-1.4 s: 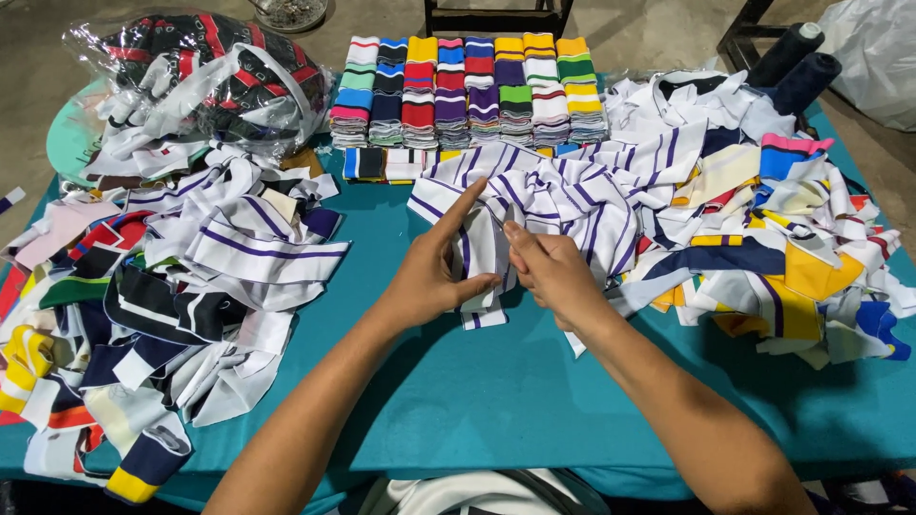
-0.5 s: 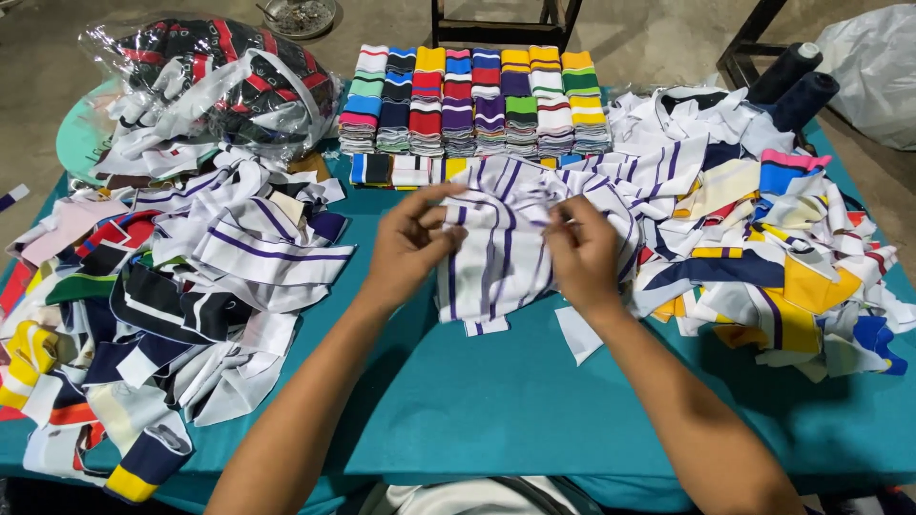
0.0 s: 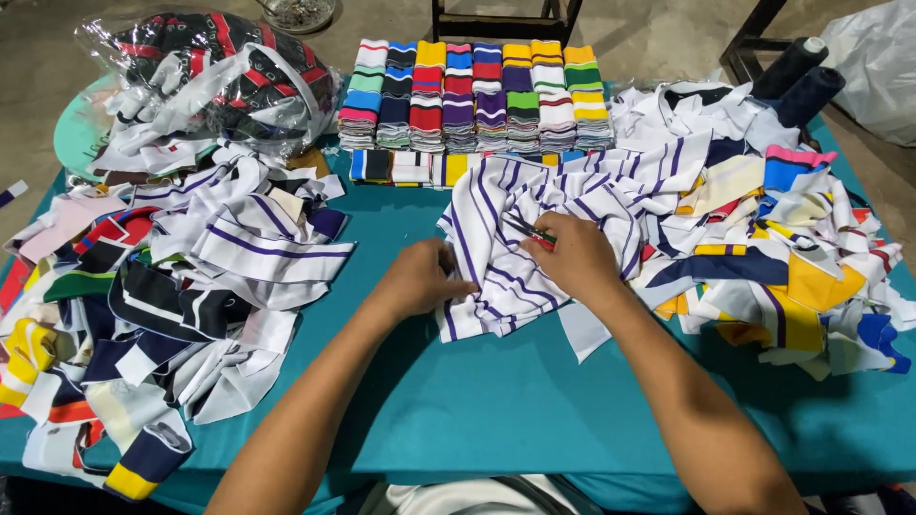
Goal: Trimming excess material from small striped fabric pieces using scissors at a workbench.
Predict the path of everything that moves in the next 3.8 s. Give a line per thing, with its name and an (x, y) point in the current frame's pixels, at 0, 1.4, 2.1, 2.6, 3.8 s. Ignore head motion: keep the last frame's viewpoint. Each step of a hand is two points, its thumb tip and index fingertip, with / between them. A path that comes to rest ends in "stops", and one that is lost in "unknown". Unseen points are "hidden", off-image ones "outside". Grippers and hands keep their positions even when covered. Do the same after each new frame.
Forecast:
red-handled thread snips: (532, 232) (553, 200) (518, 217) (517, 223) (515, 232)
left hand: (471, 288)/(450, 270) (467, 252)/(461, 200) (456, 217)/(452, 220) (453, 214)/(434, 196) (480, 223)/(480, 216)
right hand: (529, 241)/(537, 232) (538, 212)/(528, 210) (522, 233)/(506, 247) (523, 239)/(511, 218) (519, 248)/(507, 232)

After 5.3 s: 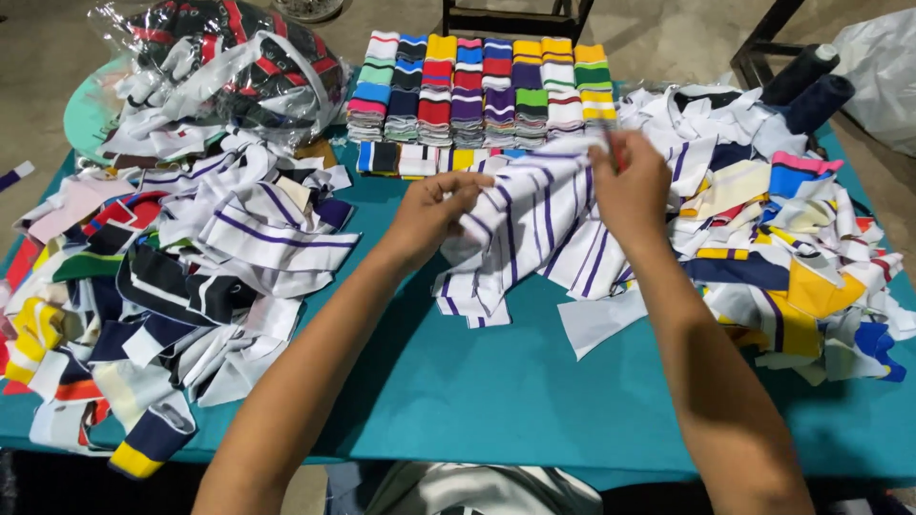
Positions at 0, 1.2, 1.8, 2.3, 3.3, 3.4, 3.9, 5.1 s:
red-handled thread snips: (611, 146) (517, 232) (506, 236) stops
left hand: (478, 192)/(491, 181) (478, 225)/(482, 187) (483, 219)/(471, 171) (487, 227)/(477, 175) (493, 230)/(483, 174) (491, 229)/(481, 172) (494, 236)/(484, 175) (504, 257)/(498, 181)
right hand: (588, 153)/(598, 144) (536, 220)/(521, 266) (524, 228)/(497, 262) (515, 232)/(495, 260) (514, 231)/(497, 257) (514, 231)/(497, 258) (515, 229)/(501, 261) (516, 223)/(513, 265)

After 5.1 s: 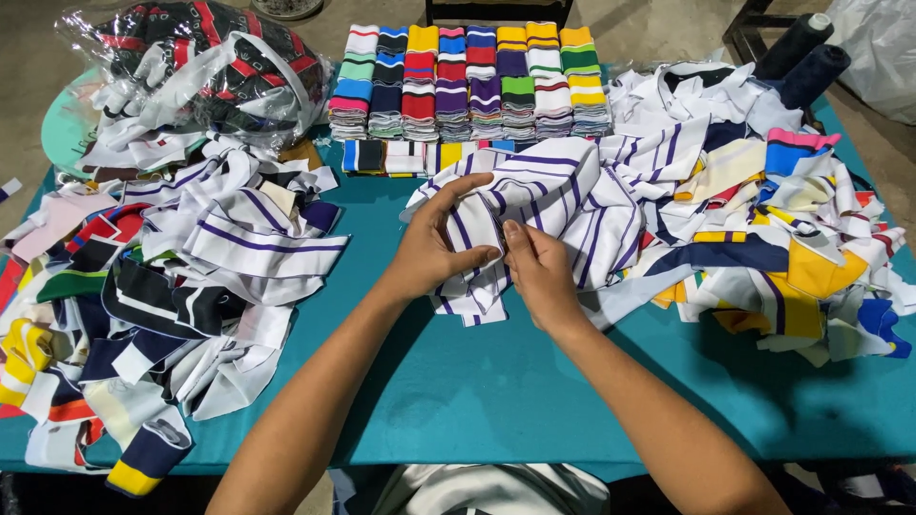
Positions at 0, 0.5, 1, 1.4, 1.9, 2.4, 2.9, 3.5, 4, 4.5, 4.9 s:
red-handled thread snips: (501, 229) (503, 229) (504, 227) (505, 227) (506, 227) (555, 213) (528, 230) (550, 216) (556, 220) (499, 246) (492, 244)
left hand: (497, 256)/(487, 178) (498, 260)/(491, 177) (497, 263)/(495, 180) (496, 264)/(496, 179) (493, 267)/(494, 175) (486, 257)/(481, 167) (470, 213)/(474, 190) (451, 223)/(461, 201) (450, 197)/(446, 143) (457, 227)/(420, 133) (468, 230)/(425, 125)
right hand: (508, 220)/(507, 264) (510, 223)/(502, 258) (514, 219)/(501, 254) (512, 221)/(501, 258) (513, 223)/(502, 258) (538, 204)/(530, 220) (517, 235)/(507, 239) (546, 221)/(551, 209) (538, 202)/(534, 214) (513, 231)/(502, 274) (499, 231)/(488, 268)

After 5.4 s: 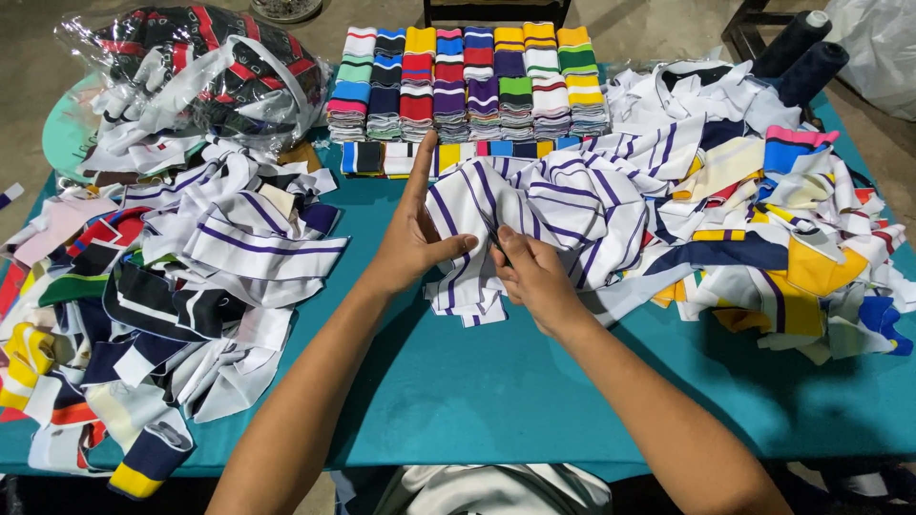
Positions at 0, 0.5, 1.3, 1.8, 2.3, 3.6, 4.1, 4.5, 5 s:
red-handled thread snips: (495, 240) (496, 237) (497, 233) (501, 232) (503, 232) (504, 231) (505, 233) (507, 230) (509, 226)
left hand: (470, 237)/(426, 131) (474, 240)/(426, 129) (481, 244)/(431, 129) (488, 253)/(442, 132) (491, 260)/(454, 138) (492, 259)/(453, 135) (490, 259)/(453, 136) (495, 263)/(460, 139) (498, 270)/(468, 143)

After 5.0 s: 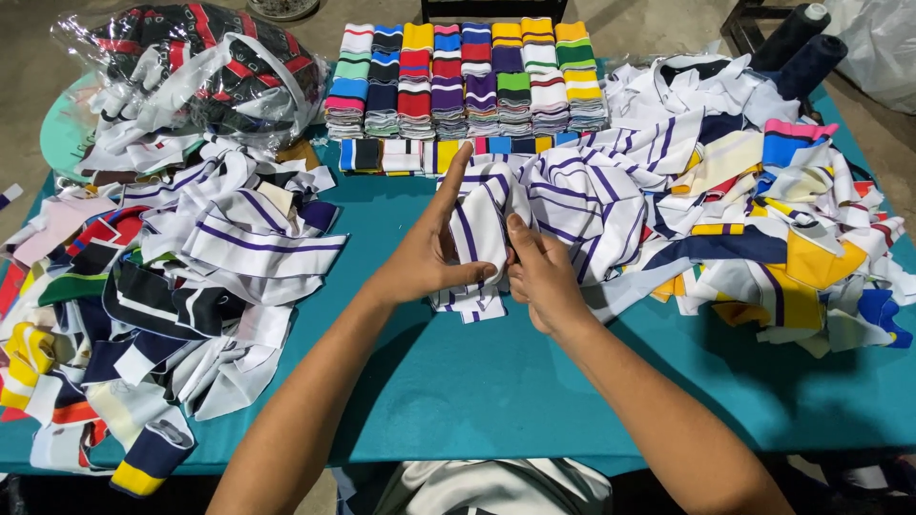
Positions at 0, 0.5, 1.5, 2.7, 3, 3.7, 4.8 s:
white fabric with purple stripes: (540, 215) (541, 215) (540, 214) (537, 218) (535, 239) (529, 232) (538, 222)
red-handled thread snips: (508, 223) (510, 222) (511, 220) (701, 190) (599, 181) hidden (509, 258)
left hand: (497, 267)/(466, 140) (499, 270)/(471, 140) (495, 279)/(480, 148) (408, 209)/(426, 141) (454, 218)/(433, 216) (445, 204)/(440, 151) (464, 229)/(445, 183)
right hand: (509, 213)/(509, 262) (511, 214)/(510, 262) (514, 215)/(513, 261) (678, 172)/(704, 167) (569, 193)/(598, 175) (546, 200)/(528, 227) (504, 246)/(503, 269)

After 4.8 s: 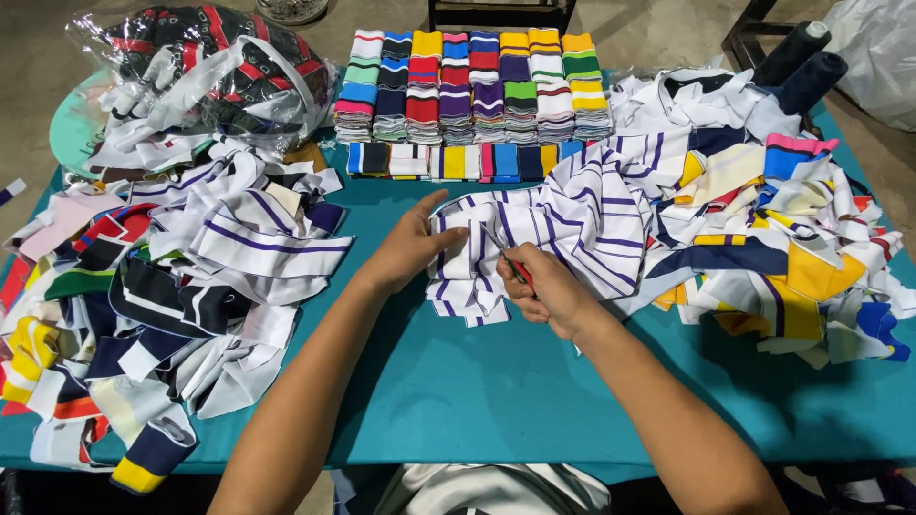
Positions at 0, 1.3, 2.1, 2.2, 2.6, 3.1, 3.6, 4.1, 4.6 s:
left hand: (468, 234)/(450, 188) (477, 243)/(438, 153) (483, 245)/(439, 145) (487, 248)/(440, 145) (495, 250)/(445, 147) stops

